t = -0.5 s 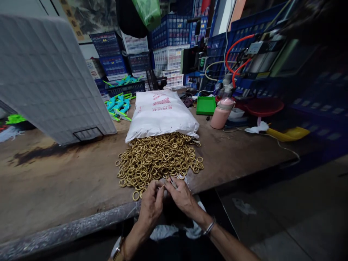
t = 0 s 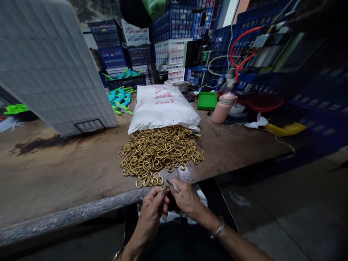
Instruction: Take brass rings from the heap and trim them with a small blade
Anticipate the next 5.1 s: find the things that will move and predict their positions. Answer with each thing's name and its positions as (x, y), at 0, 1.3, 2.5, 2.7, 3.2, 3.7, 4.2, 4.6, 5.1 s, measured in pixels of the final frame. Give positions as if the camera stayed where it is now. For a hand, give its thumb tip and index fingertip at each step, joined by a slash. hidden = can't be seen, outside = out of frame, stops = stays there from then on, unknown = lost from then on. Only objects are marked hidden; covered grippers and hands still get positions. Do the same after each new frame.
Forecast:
small blade with white-wrapped handle: (173, 186) (159, 175) (173, 174) (171, 181) (166, 193) (169, 184) (157, 173) (165, 179) (169, 179)
brass ring: (165, 190) (152, 202) hidden hidden hidden hidden hidden hidden hidden
brass ring: hidden hidden (164, 183) (161, 185) (159, 187) (166, 198) (156, 199) hidden hidden
left hand: (164, 190)/(166, 195) (153, 189)/(155, 193) (165, 182)/(166, 189) (162, 187)/(165, 198) (161, 189)/(162, 194) (164, 198)/(165, 208) (157, 196)/(160, 192) (156, 184)/(158, 187) (161, 187)/(163, 191)
right hand: (171, 188)/(170, 193) (165, 177)/(163, 175) (165, 177)/(167, 183) (164, 184)/(167, 188) (172, 197)/(167, 195) (174, 189)/(170, 186) (162, 175)/(162, 173) (167, 181)/(164, 179) (162, 180)/(164, 187)

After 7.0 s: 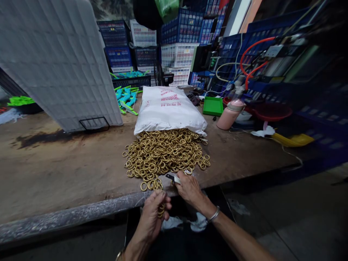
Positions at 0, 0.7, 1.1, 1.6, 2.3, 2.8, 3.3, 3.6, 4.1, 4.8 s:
small blade with white-wrapped handle: (174, 178) (177, 186) (178, 183) (170, 195) (162, 178) (158, 175) (169, 171) (173, 178) (175, 177) (170, 188)
brass ring: (174, 183) (168, 190) (169, 193) (166, 192) (159, 208) hidden hidden hidden hidden hidden
brass ring: hidden hidden hidden hidden hidden hidden (162, 177) (163, 178) (167, 182) (160, 183)
left hand: (165, 192)/(165, 195) (172, 191)/(171, 198) (169, 194)/(172, 197) (169, 193)/(168, 197) (158, 201)/(162, 209) (155, 198)/(156, 200) (156, 189)/(157, 191) (160, 180)/(162, 181) (167, 181)/(167, 189) (168, 185)/(166, 193)
right hand: (179, 182)/(177, 180) (171, 184)/(174, 191) (172, 185)/(173, 193) (176, 200)/(171, 197) (163, 181)/(164, 180) (158, 176)/(159, 177) (165, 172)/(166, 174) (167, 177)/(168, 181) (169, 176)/(172, 182) (178, 192)/(171, 187)

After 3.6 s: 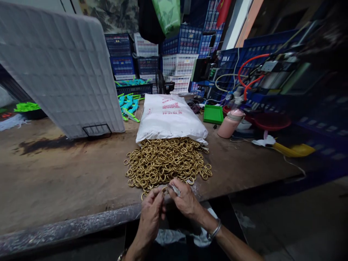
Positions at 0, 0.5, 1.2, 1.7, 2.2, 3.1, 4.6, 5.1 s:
small blade with white-wrapped handle: (175, 189) (178, 187) (172, 198) (165, 189) (160, 186) (176, 189) (172, 195) (160, 188)
brass ring: (165, 188) (169, 193) (162, 194) (162, 220) hidden hidden hidden hidden
brass ring: hidden hidden hidden hidden hidden (167, 199) (170, 216) (158, 217)
left hand: (163, 191)/(164, 192) (169, 192)/(170, 200) (170, 196)/(168, 204) (162, 212)/(165, 221) (160, 203)/(162, 206) (168, 201)/(169, 207) (168, 213)/(169, 222) (159, 212)/(161, 210)
right hand: (169, 188)/(170, 191) (171, 186)/(174, 193) (180, 204)/(173, 198) (168, 193)/(166, 190) (168, 188)/(166, 186) (170, 191)/(172, 203) (179, 201)/(174, 198) (166, 192)/(165, 187)

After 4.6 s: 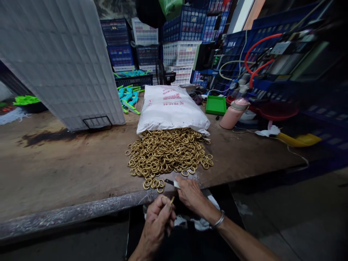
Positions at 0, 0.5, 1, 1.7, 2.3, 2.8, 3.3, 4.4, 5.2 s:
small blade with white-wrapped handle: (173, 183) (161, 177) (169, 189) (176, 185) (171, 192) (169, 193) (168, 182) (172, 183) (178, 180)
brass ring: (171, 202) (160, 202) hidden hidden hidden hidden hidden hidden hidden
brass ring: hidden hidden (162, 193) (166, 191) (161, 189) (160, 188) (170, 204) hidden hidden
left hand: (170, 199)/(170, 207) (160, 198)/(163, 197) (163, 189)/(165, 192) (169, 191)/(170, 199) (165, 189)/(165, 195) (165, 190)/(165, 196) (173, 203)/(174, 210) (165, 186)/(165, 186) (173, 186)/(172, 193)
right hand: (179, 189)/(175, 186) (167, 181)/(166, 176) (173, 190)/(168, 188) (170, 184)/(173, 193) (174, 197)/(170, 197) (175, 197)/(169, 195) (174, 187)/(169, 183) (171, 185)/(171, 185) (173, 181)/(175, 187)

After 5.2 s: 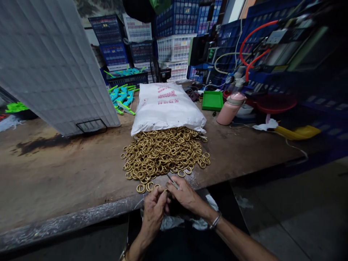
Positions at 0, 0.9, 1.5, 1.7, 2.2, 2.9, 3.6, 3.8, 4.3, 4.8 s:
small blade with white-wrapped handle: (173, 183) (168, 191) (156, 183) (162, 180) (171, 188) (175, 185) (168, 183) (157, 183) (153, 181) (164, 185)
brass ring: (165, 190) (157, 195) hidden hidden hidden hidden hidden hidden hidden hidden
brass ring: hidden hidden hidden hidden (161, 194) (165, 194) (163, 209) (153, 210) (144, 217) hidden
left hand: (168, 190)/(168, 196) (163, 199)/(164, 206) (146, 203)/(149, 201) (146, 198)/(147, 204) (163, 195)/(164, 200) (164, 194)/(166, 199) (160, 206)/(163, 213) (151, 204)/(157, 212) (145, 200)/(148, 206) (157, 197)/(160, 193)
right hand: (168, 184)/(171, 190) (177, 197)/(171, 192) (162, 187)/(160, 182) (166, 183)/(166, 179) (165, 188)/(167, 194) (170, 186)/(172, 193) (174, 189)/(169, 185) (162, 186)/(160, 183) (157, 184)/(156, 181) (159, 195)/(161, 198)

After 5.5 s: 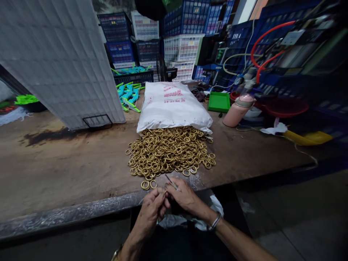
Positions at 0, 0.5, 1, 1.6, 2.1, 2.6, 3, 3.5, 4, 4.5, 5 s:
small blade with white-wrapped handle: (172, 183) (167, 192) (160, 187) (144, 191) (166, 182) (171, 180) (172, 183) (165, 190) (165, 183) (155, 181) (167, 183)
brass ring: (165, 192) (157, 188) (150, 202) hidden hidden hidden hidden hidden hidden hidden hidden
brass ring: hidden hidden hidden (147, 183) (154, 185) (161, 186) (161, 187) (154, 185) (140, 192) (131, 201) hidden
brass ring: hidden hidden hidden hidden hidden hidden hidden hidden (153, 184) (155, 189) (157, 194)
left hand: (164, 191)/(167, 199) (162, 189)/(162, 198) (148, 203)/(152, 211) (126, 200)/(127, 199) (150, 186)/(152, 183) (162, 186)/(161, 193) (161, 186)/(162, 194) (160, 186)/(160, 192) (139, 190)/(142, 197) (132, 192)/(134, 190) (155, 191)/(156, 186)
right hand: (168, 184)/(170, 192) (174, 198)/(167, 193) (167, 190)/(162, 185) (152, 194)/(147, 187) (159, 180)/(163, 188) (164, 181)/(165, 188) (165, 180)/(167, 188) (173, 196)/(165, 192) (170, 186)/(167, 183) (160, 185)/(159, 180) (162, 191)/(164, 193)

